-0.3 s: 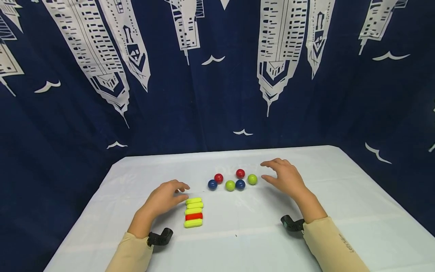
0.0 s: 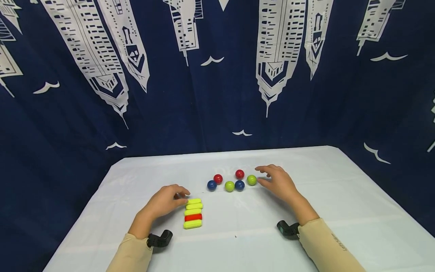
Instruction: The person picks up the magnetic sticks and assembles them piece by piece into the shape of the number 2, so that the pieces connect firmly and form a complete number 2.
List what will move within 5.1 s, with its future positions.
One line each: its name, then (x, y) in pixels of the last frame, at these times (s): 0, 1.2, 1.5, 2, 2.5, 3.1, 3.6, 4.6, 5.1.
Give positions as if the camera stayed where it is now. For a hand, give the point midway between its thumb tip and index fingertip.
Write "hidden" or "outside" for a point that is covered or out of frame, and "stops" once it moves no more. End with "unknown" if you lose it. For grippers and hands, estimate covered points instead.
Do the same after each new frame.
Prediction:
yellow magnetic stick: (194, 201) (191, 199) (190, 193) (223, 187) (231, 196) (234, 196) stops
green magnetic ball: (251, 180) (257, 184) (259, 185) (254, 189) (248, 196) stops
left hand: (194, 199) (190, 199) (190, 194) (222, 188) (231, 196) (233, 196) (226, 190) (217, 184) (216, 185)
right hand: (262, 176) (261, 183) (263, 184) (258, 189) (253, 196) stops

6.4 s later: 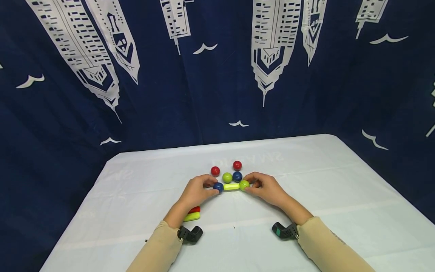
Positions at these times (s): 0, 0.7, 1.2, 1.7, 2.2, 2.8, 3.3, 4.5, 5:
green magnetic ball: (245, 185) (243, 185) (241, 185) (239, 185) stops
yellow magnetic stick: (192, 217) (192, 217) (192, 217) (192, 217) (192, 217) (192, 217) (191, 216) (223, 210) (240, 203)
right hand: (249, 185) (248, 185) (248, 184) (249, 185) (243, 183) (204, 211) (202, 216) (234, 210) (251, 203)

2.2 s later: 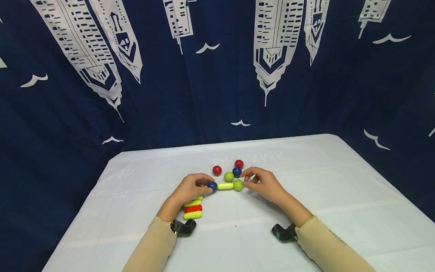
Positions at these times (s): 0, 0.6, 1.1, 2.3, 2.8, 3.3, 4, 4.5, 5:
yellow magnetic stick: (193, 215) (193, 215) (193, 215) (225, 209) (242, 202) (242, 202) (245, 193) (245, 192) (242, 195)
right hand: (245, 182) (206, 210) (204, 215) (236, 209) (253, 202) (248, 203) (253, 196) (253, 195) (247, 196)

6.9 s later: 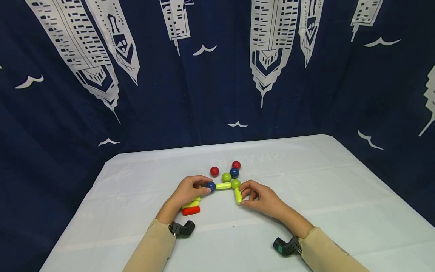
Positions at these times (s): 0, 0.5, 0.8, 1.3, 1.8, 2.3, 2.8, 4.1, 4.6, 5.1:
blue magnetic ball: (234, 173) (234, 173) (234, 173) (234, 173) (234, 173) (234, 173) (234, 173) (235, 174) (244, 186) (244, 207)
left hand: (216, 186) (216, 186) (216, 186) (213, 186) (220, 184) (233, 185) (231, 185) (237, 183) stops
right hand: (245, 197) (245, 196) (245, 195) (246, 193) (246, 192) (250, 184) (246, 170) (239, 173) (249, 187) (250, 207)

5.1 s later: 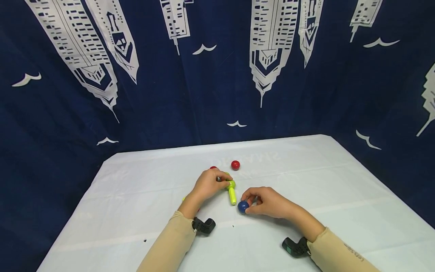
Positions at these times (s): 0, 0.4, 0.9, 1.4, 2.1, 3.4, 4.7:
red magnetic stick: (194, 210) (194, 210) (194, 210) (194, 210) (194, 210) (191, 210) (220, 208)
left hand: (236, 182) (235, 182) (236, 182) (232, 177) (210, 191) (192, 212) (222, 210)
right hand: (249, 207) (242, 210) (241, 207) stops

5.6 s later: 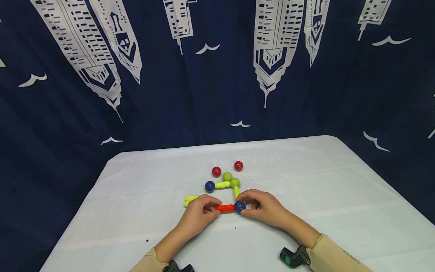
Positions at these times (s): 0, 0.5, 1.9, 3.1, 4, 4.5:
red magnetic ball: (217, 172) (217, 172) (216, 171) (205, 188) (211, 207) (213, 206)
left hand: (225, 208) (219, 201) (222, 169) (211, 188) (218, 207) (217, 205)

